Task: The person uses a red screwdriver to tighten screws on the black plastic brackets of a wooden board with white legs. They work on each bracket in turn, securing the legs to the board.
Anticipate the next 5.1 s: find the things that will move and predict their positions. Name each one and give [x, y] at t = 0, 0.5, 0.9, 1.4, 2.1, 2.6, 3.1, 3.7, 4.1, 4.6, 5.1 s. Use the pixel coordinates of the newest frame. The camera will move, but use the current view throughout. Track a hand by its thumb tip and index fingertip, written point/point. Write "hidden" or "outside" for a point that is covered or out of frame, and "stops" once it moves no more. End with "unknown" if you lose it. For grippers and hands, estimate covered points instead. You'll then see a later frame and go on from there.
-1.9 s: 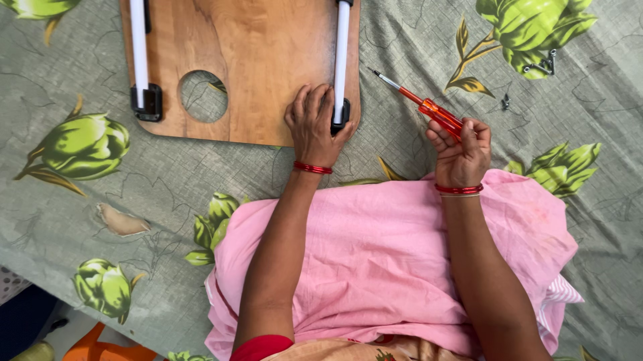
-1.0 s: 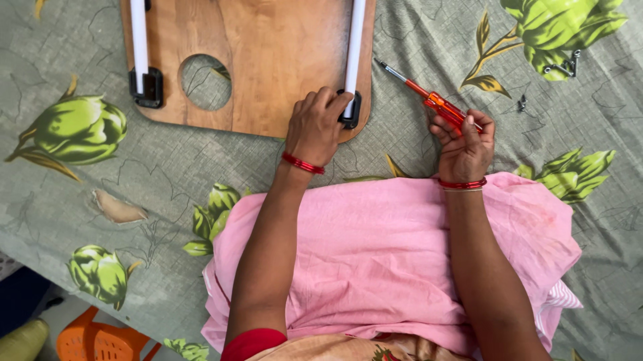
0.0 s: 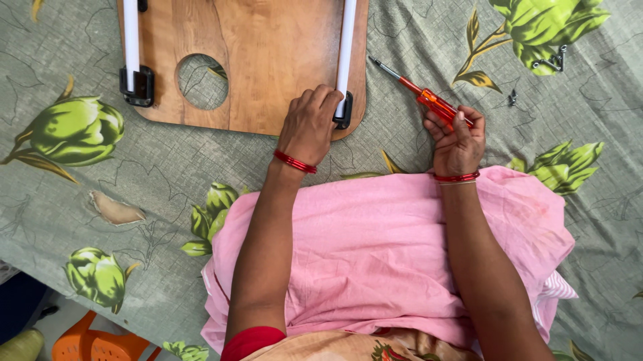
red screwdriver: [427, 97] [426, 96] [426, 93] [427, 95] [426, 97] [447, 122] [362, 151] [344, 149] [335, 148] [320, 152] [330, 157]
left hand: [331, 121]/[340, 95] [330, 119]/[339, 94] [328, 119]/[337, 96] [327, 118]/[336, 95] [340, 121]/[335, 97] [329, 117]/[332, 96] [323, 118]/[328, 96] [319, 111]/[328, 96] [321, 114]/[329, 94] [320, 111]/[328, 92] [315, 122]/[307, 105]
right hand: [463, 113]/[464, 107] [463, 110]/[463, 105] [463, 110]/[462, 104] [463, 109]/[463, 104] [464, 110]/[465, 104] [495, 134]/[514, 122] [389, 162]/[398, 144] [361, 161]/[367, 143] [349, 160]/[351, 142] [340, 162]/[320, 152] [327, 161]/[333, 138]

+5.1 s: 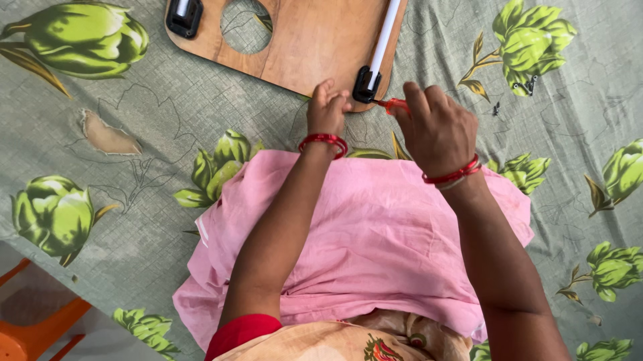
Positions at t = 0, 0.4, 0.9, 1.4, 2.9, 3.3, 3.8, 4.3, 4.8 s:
left hand: [346, 91]/[335, 77] [340, 101]/[336, 96] [351, 95]/[352, 92] [351, 94]/[355, 89] [354, 88]/[352, 80] [353, 87]/[353, 80] [354, 87]/[355, 81] [353, 90]/[345, 84] [360, 103]/[343, 98]
right hand: [389, 109]/[406, 86] [400, 113]/[402, 97] [409, 104]/[421, 86] [404, 107]/[418, 85] [412, 102]/[412, 87] [403, 100]/[413, 81] [404, 100]/[409, 81] [395, 107]/[409, 101] [393, 101]/[402, 104]

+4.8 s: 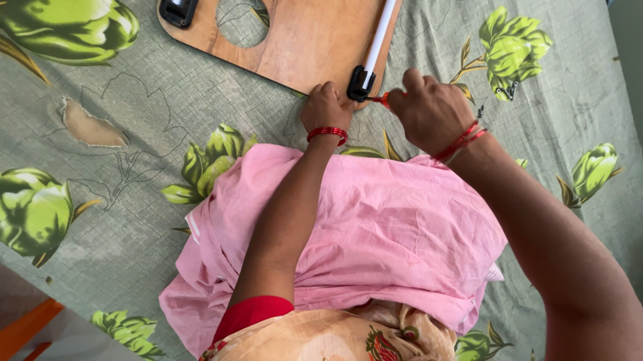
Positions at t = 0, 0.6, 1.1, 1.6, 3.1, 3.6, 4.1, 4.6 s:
left hand: [353, 104]/[336, 99] [348, 97]/[340, 96] [401, 110]/[398, 92] [343, 100]/[341, 83] [347, 107]/[344, 87] [349, 110]/[343, 99] [349, 112]/[344, 99] [354, 113]/[348, 101]
right hand: [393, 104]/[400, 107] [394, 104]/[403, 100] [393, 98]/[398, 97] [405, 110]/[425, 108] [395, 93]/[402, 92] [405, 109]/[405, 105] [393, 97]/[402, 89] [395, 107]/[409, 100]

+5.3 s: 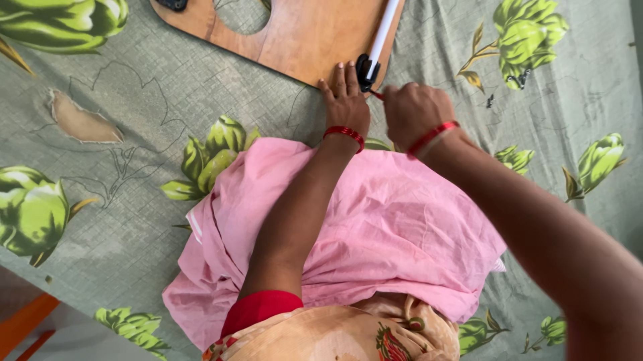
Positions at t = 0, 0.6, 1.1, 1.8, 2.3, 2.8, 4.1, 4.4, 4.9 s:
red screwdriver: [381, 96] [390, 100] [398, 97] [406, 94] [415, 101] [500, 125] [537, 160] [553, 168] [556, 164]
small black screw: [489, 103] [489, 103] [489, 103] [489, 103] [489, 103] [489, 103] [497, 123] [506, 130] [492, 119]
left hand: [361, 101]/[353, 86] [359, 103]/[351, 88] [360, 105]/[352, 94] [363, 110]/[353, 96] [367, 114]/[353, 91] [383, 120]/[362, 107] [400, 135]/[395, 113] [400, 135]/[394, 120] [466, 136]/[471, 104]
right hand: [397, 112]/[397, 105] [399, 103]/[408, 106] [412, 107]/[409, 100] [414, 99]/[414, 87] [420, 107]/[424, 107] [518, 137]/[530, 137] [554, 169]/[556, 175] [576, 180]/[574, 188] [589, 183]/[588, 190]

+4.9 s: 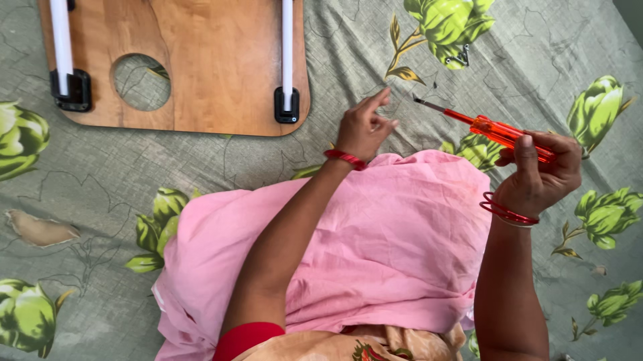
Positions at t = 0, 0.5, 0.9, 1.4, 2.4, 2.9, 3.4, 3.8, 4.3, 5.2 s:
red screwdriver: [486, 127] [503, 128] [505, 130] [483, 143] [355, 117] [302, 71] [266, 77] [247, 87] [240, 92] [217, 107]
small black screw: [415, 98] [427, 102] [434, 98] [401, 114] [278, 114] [243, 86] [223, 93] [214, 104] [211, 108] [200, 120]
left hand: [397, 124]/[390, 90] [422, 108]/[422, 98] [406, 97]/[408, 92] [390, 114]/[398, 110] [239, 124]/[202, 99] [266, 126]/[252, 124] [262, 124]/[249, 123] [262, 123]/[252, 121] [267, 122]/[255, 121] [270, 118]/[257, 116]
right hand: [529, 138]/[532, 146] [547, 136]/[549, 146] [548, 141]/[550, 148] [528, 157]/[535, 158] [391, 119]/[401, 115] [326, 63]/[337, 49] [285, 71]/[283, 57] [264, 84]/[256, 71] [258, 84]/[249, 74] [236, 97]/[213, 88]

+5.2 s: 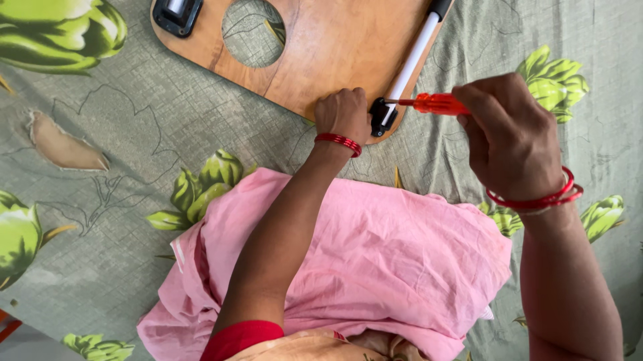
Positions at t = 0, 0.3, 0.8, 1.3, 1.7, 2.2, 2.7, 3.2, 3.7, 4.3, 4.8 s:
red screwdriver: [432, 103] [419, 103] [415, 101] [405, 98] [409, 91] [407, 95] [416, 95] [416, 99] [412, 95] [413, 90] [417, 93]
small black screw: [386, 101] [373, 103] [369, 103] [363, 103] [365, 101] [363, 104] [368, 102] [371, 102] [374, 101] [375, 100] hidden
left hand: [369, 115]/[357, 107] [373, 126]/[361, 108] [375, 127]/[365, 111] [387, 161]/[365, 118] [388, 159]/[365, 126] [389, 159]/[366, 129] [385, 157]/[366, 124] stops
right hand: [456, 104]/[456, 89] [437, 95]/[447, 74] [440, 100]/[442, 88] [441, 99]/[436, 93] [426, 77]/[448, 68] [434, 83]/[440, 64] [431, 93]/[450, 66] [431, 101]/[443, 80] [423, 96]/[453, 95] [423, 82]/[446, 81] [418, 100]/[439, 94]

